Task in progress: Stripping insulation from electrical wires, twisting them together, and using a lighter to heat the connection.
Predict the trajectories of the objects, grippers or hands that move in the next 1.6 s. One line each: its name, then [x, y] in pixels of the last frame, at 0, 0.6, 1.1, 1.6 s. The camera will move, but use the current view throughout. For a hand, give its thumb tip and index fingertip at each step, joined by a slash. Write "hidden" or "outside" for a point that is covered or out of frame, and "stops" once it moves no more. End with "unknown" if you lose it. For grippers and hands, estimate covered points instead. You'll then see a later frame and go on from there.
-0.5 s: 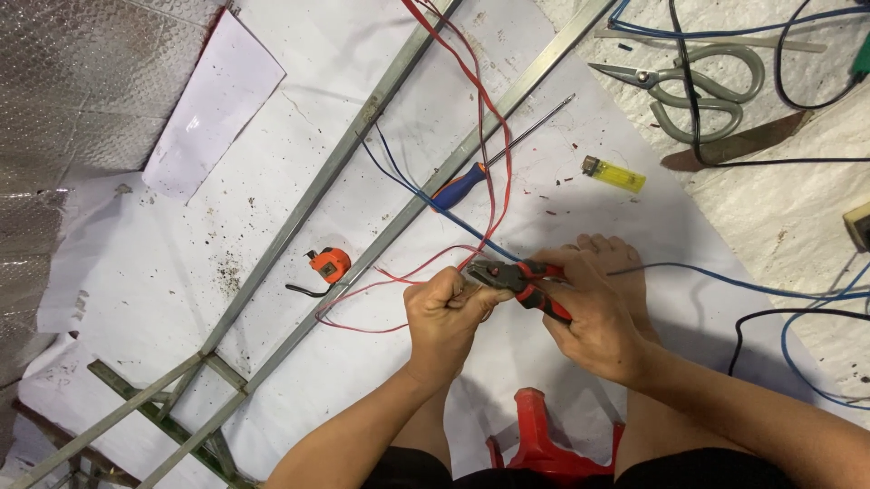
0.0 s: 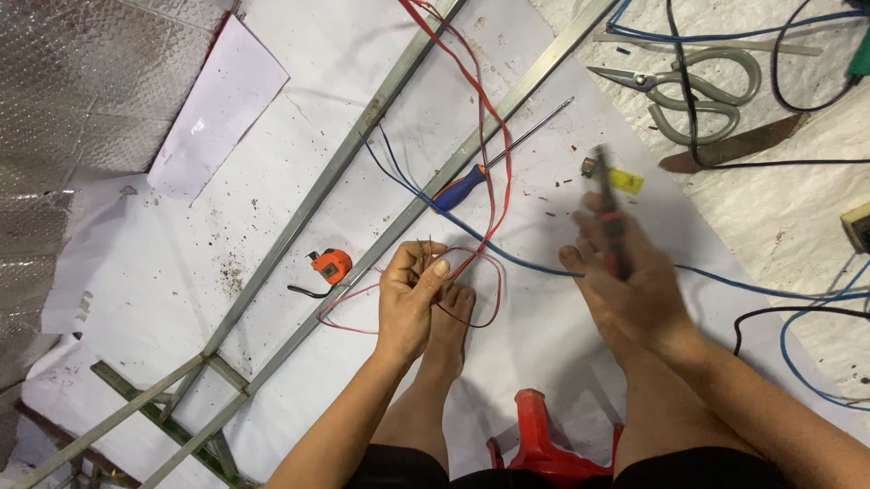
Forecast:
red-and-black-handled pliers: [610, 217] [558, 224] [572, 224] [572, 224]
left hand: [444, 261]/[437, 260] [463, 270]/[464, 262] [479, 277]/[481, 275] [503, 296]/[501, 292]
right hand: [569, 252]/[580, 205] [572, 241]/[564, 227] [523, 271]/[520, 256] [509, 286]/[507, 286]

